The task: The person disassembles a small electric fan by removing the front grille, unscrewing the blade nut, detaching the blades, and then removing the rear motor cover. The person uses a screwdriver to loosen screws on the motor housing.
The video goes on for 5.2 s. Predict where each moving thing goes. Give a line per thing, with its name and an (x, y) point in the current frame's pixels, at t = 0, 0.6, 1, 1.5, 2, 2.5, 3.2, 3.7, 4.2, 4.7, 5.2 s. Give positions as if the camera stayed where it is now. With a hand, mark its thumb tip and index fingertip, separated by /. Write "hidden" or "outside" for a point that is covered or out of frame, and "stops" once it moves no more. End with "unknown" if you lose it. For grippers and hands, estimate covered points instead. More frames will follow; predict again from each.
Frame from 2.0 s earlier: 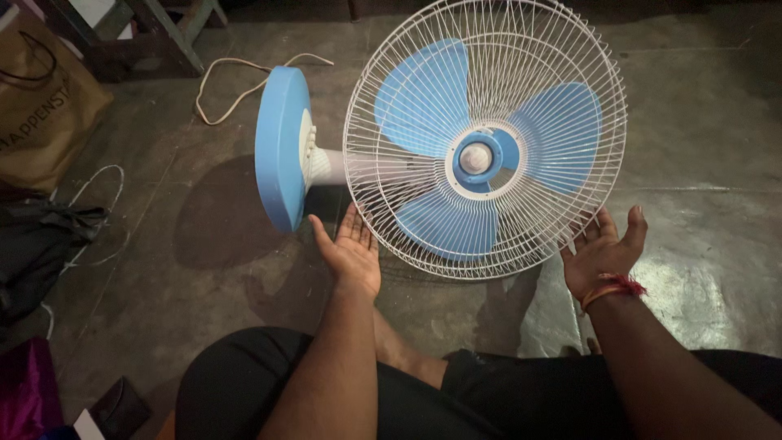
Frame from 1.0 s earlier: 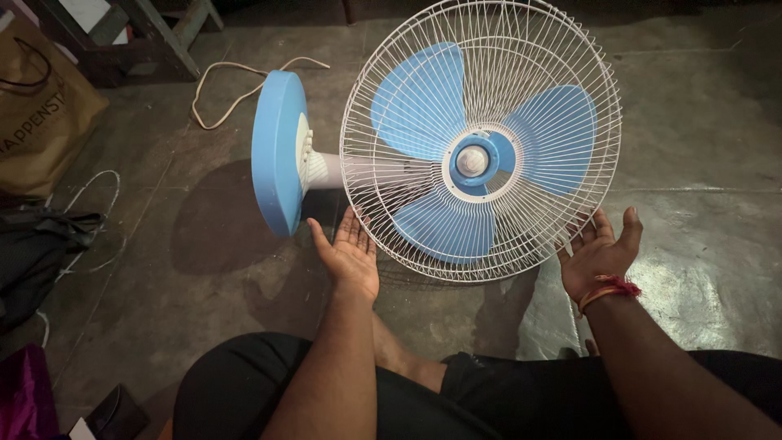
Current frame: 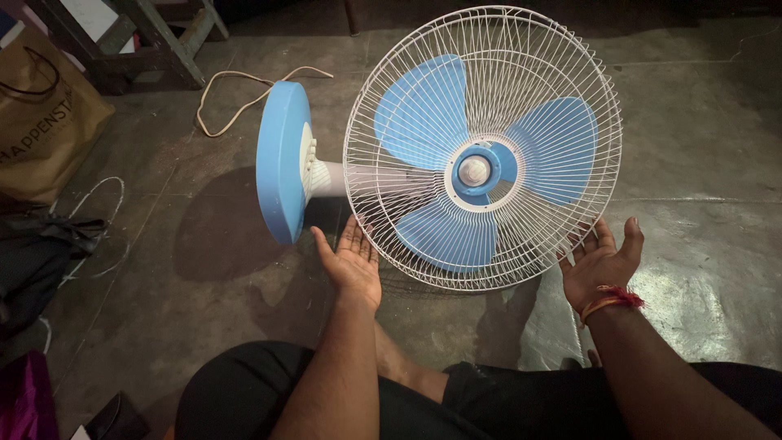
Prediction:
left hand: (311, 232)/(355, 219) (311, 232)/(357, 218) (311, 233)/(357, 218) (312, 232)/(359, 216) (313, 232)/(356, 217) (313, 233)/(357, 216) (325, 223)/(338, 218) (361, 212)/(347, 204) (335, 216)/(353, 203) (299, 236)/(346, 212) (321, 217)/(345, 201)
right hand: (632, 222)/(592, 219) (633, 224)/(591, 218) (634, 223)/(591, 219) (635, 222)/(592, 218) (635, 221)/(595, 219) (634, 219)/(590, 213) (621, 205)/(626, 195) (587, 202)/(599, 193) (606, 206)/(602, 197) (608, 208)/(604, 205) (604, 202)/(598, 203)

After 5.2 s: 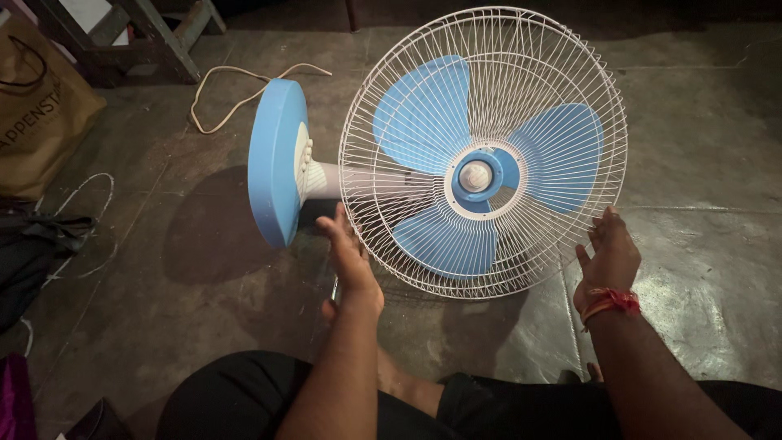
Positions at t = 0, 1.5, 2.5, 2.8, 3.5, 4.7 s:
white wire front grille with open center ring: (484, 159) (483, 161) (476, 136) (330, 71) (67, 171) (115, 303)
left hand: (318, 223)/(343, 205) (372, 210)/(338, 202) (335, 189)/(301, 184) (138, 133)/(114, 145) outside (8, 417)/(31, 412)
right hand: (611, 212)/(604, 212) (597, 213)/(596, 209) (615, 188)/(599, 184) (519, 113)/(505, 112) (195, 146)/(240, 127) (188, 300)/(228, 228)

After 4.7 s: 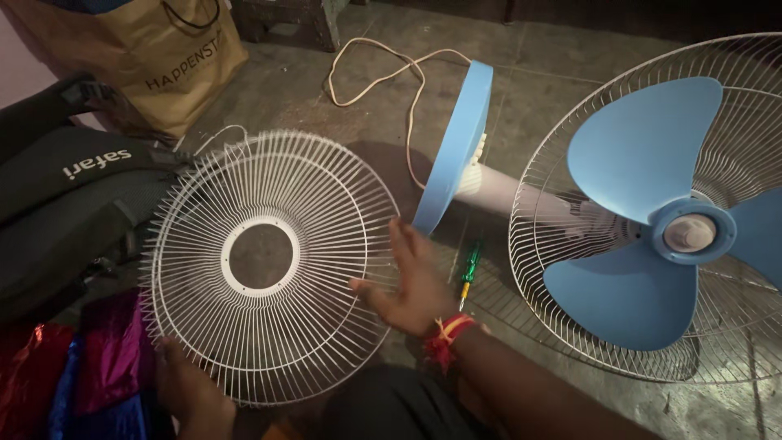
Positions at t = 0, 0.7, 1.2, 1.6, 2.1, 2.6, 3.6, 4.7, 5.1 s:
white wire front grille with open center ring: (266, 260) (297, 252) (318, 241) stops
green-handled screwdriver: (467, 287) (467, 287) (442, 308) (465, 327) (557, 403) (616, 417) stops
white round blade nut: (690, 233) (690, 233) (690, 233) (690, 233) (690, 233) (690, 233) (690, 233) (733, 271) (723, 271)
blue three-blade propeller: (690, 230) (690, 230) (690, 230) (690, 230) (690, 230) (690, 230) (690, 230) (730, 267) (720, 267)
blue and white table fan body: (538, 205) (538, 205) (538, 205) (538, 205) (538, 205) (538, 205) (589, 198) (671, 204) (671, 204)
left hand: (163, 339)/(173, 337) (207, 291)/(198, 308) (221, 283)/(210, 305) (255, 257)/(217, 296) (469, 219)/(405, 198) (560, 267)/(544, 252) (556, 249)/(517, 243) (692, 315)/(670, 281) (669, 314)/(677, 288)
right hand: (355, 287)/(399, 222) (411, 269)/(415, 236) (442, 341)/(426, 319) (466, 343)/(467, 322) (572, 416)/(553, 384) outside outside (762, 282)/(780, 266) (752, 287)/(764, 269)

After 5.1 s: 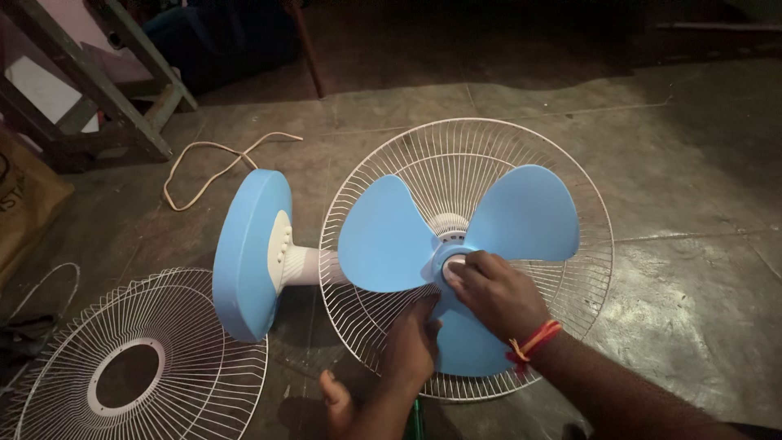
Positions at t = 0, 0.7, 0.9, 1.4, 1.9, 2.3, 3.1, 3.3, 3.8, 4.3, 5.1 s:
left hand: (432, 317)/(433, 293) (425, 320)/(430, 304) (426, 306)/(440, 300) (432, 314)/(436, 298) (417, 301)/(436, 306) (430, 323)/(432, 305) (451, 307)/(440, 277) (456, 314)/(442, 269) (458, 322)/(438, 267) (459, 323)/(433, 262) (465, 318)/(435, 262)
right hand: (450, 285)/(453, 269) (444, 291)/(458, 263) (444, 276)/(456, 263) (454, 278)/(462, 273) (465, 268)/(470, 290) (461, 290)/(459, 265) (466, 302)/(466, 261) (465, 300)/(465, 263) (459, 300)/(462, 262) (459, 300)/(472, 253) (456, 312)/(467, 258)

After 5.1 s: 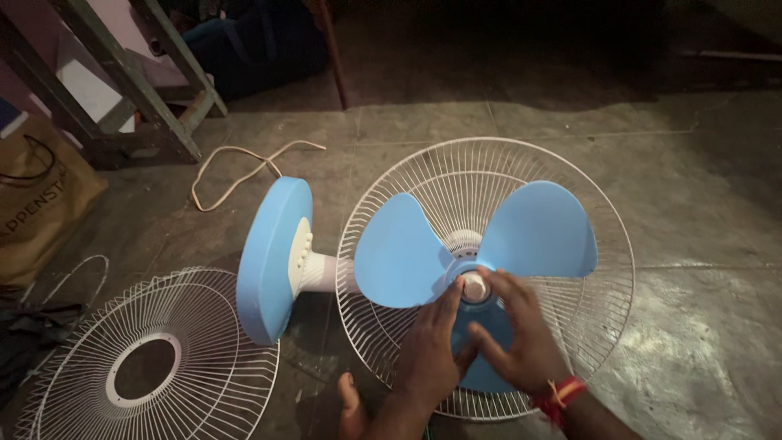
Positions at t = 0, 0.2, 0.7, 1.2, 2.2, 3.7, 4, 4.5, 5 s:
right hand: (475, 331)/(488, 277) (478, 321)/(488, 281) (488, 313)/(499, 280) (481, 318)/(496, 283) (478, 327)/(496, 281) (478, 317)/(469, 289) (474, 319)/(487, 289) (486, 323)/(488, 293) (484, 319)/(489, 284)

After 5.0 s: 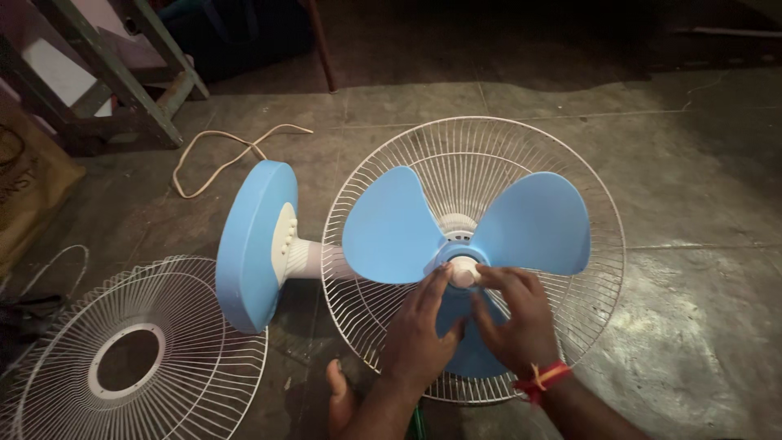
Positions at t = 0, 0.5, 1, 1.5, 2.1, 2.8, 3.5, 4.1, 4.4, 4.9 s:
right hand: (473, 299)/(478, 263) (472, 300)/(471, 264) (470, 292)/(477, 272) (466, 300)/(478, 278) (462, 301)/(475, 273) (469, 300)/(468, 263) (465, 298)/(469, 265) (470, 291)/(474, 266) (457, 306)/(455, 263) (460, 303)/(463, 259)

